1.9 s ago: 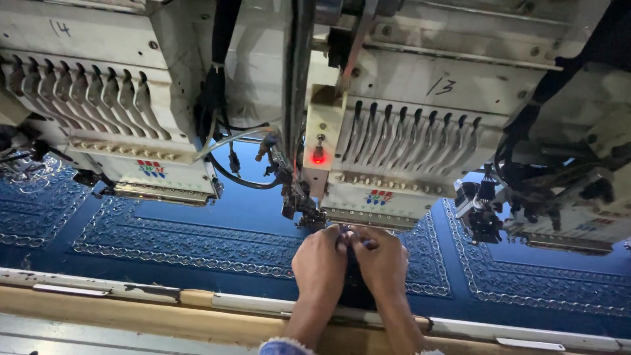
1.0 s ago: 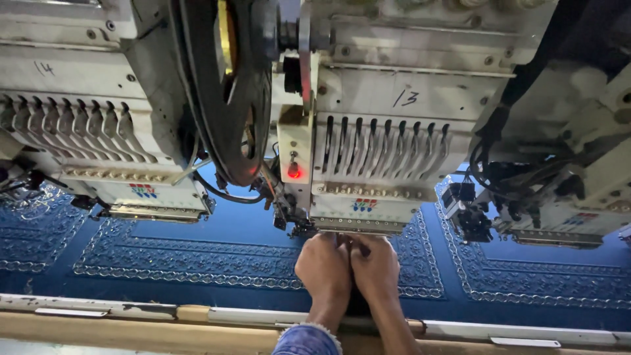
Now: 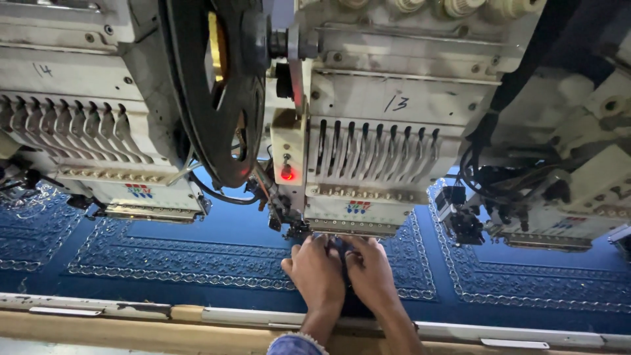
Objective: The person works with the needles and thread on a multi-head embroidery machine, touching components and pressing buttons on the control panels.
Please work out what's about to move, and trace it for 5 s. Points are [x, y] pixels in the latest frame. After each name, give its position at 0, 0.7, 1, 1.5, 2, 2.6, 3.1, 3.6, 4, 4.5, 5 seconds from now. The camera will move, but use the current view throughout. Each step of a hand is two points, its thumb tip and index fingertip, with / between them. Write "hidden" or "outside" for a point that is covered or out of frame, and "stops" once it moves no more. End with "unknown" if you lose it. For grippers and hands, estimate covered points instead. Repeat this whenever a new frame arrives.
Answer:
left hand: [327, 251]/[334, 252] [325, 244]/[324, 238] [337, 246]/[336, 243] [342, 241]/[342, 243] [334, 235]/[336, 243] [319, 239]/[323, 236] [318, 241]/[322, 237] [319, 242]/[324, 237] [318, 243]/[325, 238] [324, 246]/[327, 237] [326, 249]/[327, 236]
right hand: [353, 256]/[339, 236] [343, 246]/[343, 237] [345, 248]/[344, 239] [346, 248]/[341, 247] [339, 251]/[337, 242] [339, 244]/[335, 246] stops

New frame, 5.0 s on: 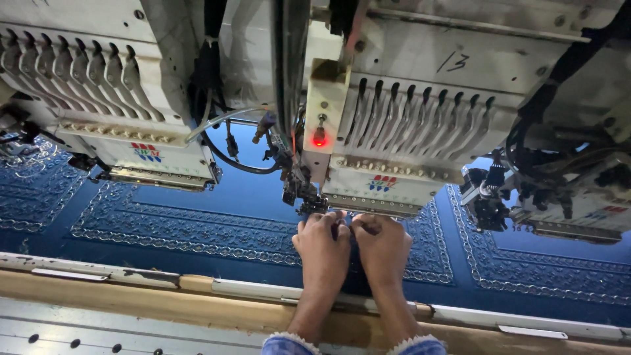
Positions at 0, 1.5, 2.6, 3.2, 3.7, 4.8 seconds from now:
thin dark embroidery thread: [349, 216] [348, 227] [367, 249] [366, 217] [365, 213] [364, 209]
left hand: [341, 226]/[342, 213] [341, 288]/[351, 292] [360, 249]/[363, 258] [358, 214]/[362, 235] [360, 223]/[363, 227] [349, 193]/[365, 240]
right hand: [355, 221]/[351, 219] [348, 221]/[354, 243] [366, 261]/[365, 271] [379, 222]/[372, 224] [373, 207]/[369, 204] [379, 213]/[373, 218]

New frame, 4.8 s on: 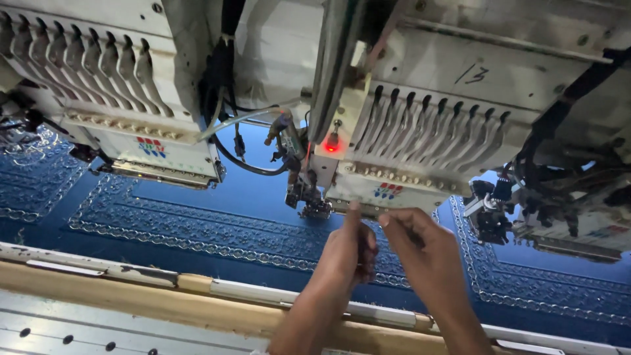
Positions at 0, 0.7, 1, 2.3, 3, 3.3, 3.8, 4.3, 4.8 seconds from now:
thin dark embroidery thread: [369, 217] [372, 223] [365, 218] [366, 214] [372, 213] [372, 213] [370, 214] [367, 213] [363, 243]
left hand: [354, 200]/[369, 249] [365, 231]/[369, 233] [347, 231]/[352, 241] [352, 227]/[351, 234] [364, 219]/[358, 227] [365, 221]/[363, 222] [366, 218]/[361, 230] [371, 218]/[359, 229] [369, 276]/[360, 266]
right hand: [384, 222]/[378, 226] [382, 223]/[376, 221] [388, 207]/[383, 206] [382, 210]/[385, 199] [381, 212]/[383, 200] [383, 210]/[383, 199] [376, 213]/[376, 203] [372, 214]/[373, 206] [372, 236]/[369, 237]

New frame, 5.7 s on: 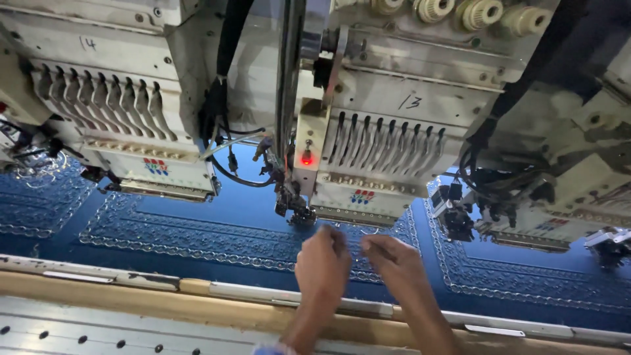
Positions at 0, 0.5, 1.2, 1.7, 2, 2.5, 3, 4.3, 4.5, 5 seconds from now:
thin dark embroidery thread: [353, 240] [341, 268] [340, 273] [322, 288] [333, 295] [346, 305] [328, 284] [328, 274] stops
left hand: [337, 244]/[340, 242] [382, 352]/[375, 352] [339, 309]/[346, 312] [309, 276]/[307, 280] [330, 317]/[327, 321] outside/[344, 347] [322, 295]/[342, 302] [323, 245]/[325, 296] [325, 261]/[326, 281] [323, 269]/[322, 275]
right hand: [361, 243]/[358, 242] [344, 250]/[342, 244] [342, 253]/[342, 247] [333, 293]/[334, 289] [357, 255]/[345, 243] [361, 288]/[350, 286] [347, 353]/[349, 256] [340, 270]/[332, 274] [339, 273]/[331, 280] [336, 274]/[329, 276]

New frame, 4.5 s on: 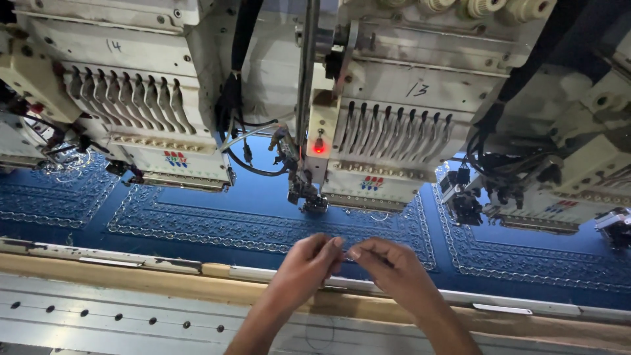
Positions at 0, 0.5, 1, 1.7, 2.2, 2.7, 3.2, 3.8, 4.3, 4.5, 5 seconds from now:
thin dark embroidery thread: [344, 252] [343, 254] [343, 252] [343, 253] [339, 251] [336, 235] [339, 224] stops
left hand: [340, 242]/[341, 261] [338, 249]/[337, 255] [336, 229]/[337, 266] [330, 251]/[338, 252] [329, 234]/[332, 253] [321, 232]/[321, 237] [323, 233]/[318, 240] stops
right hand: [353, 254]/[346, 260] [351, 254]/[343, 256] [352, 253]/[345, 252] [349, 255]/[344, 258] [347, 254]/[342, 253] [346, 237]/[347, 235] [351, 218]/[351, 225] [351, 216]/[350, 219] [350, 218]/[354, 215] stops

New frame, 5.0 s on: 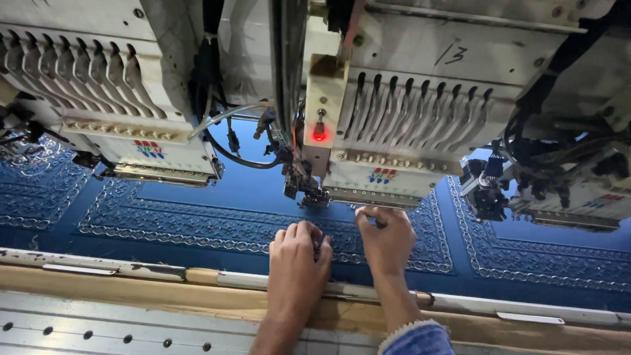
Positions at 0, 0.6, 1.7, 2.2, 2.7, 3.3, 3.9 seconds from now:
thin dark embroidery thread: [346, 220] [344, 220] [343, 218] [342, 222] [356, 245] [349, 250] [355, 241]
left hand: [328, 239]/[321, 241] [327, 238]/[320, 240] [329, 237]/[321, 239] [328, 235]/[322, 239] [361, 227]/[361, 237] [330, 247]/[343, 247] [352, 223]/[345, 269]
right hand: [356, 215]/[361, 209] [354, 213]/[359, 208] [356, 213]/[357, 207] [354, 219]/[355, 215] [341, 309]/[333, 305] [354, 252]/[343, 261] [363, 244]/[354, 246]

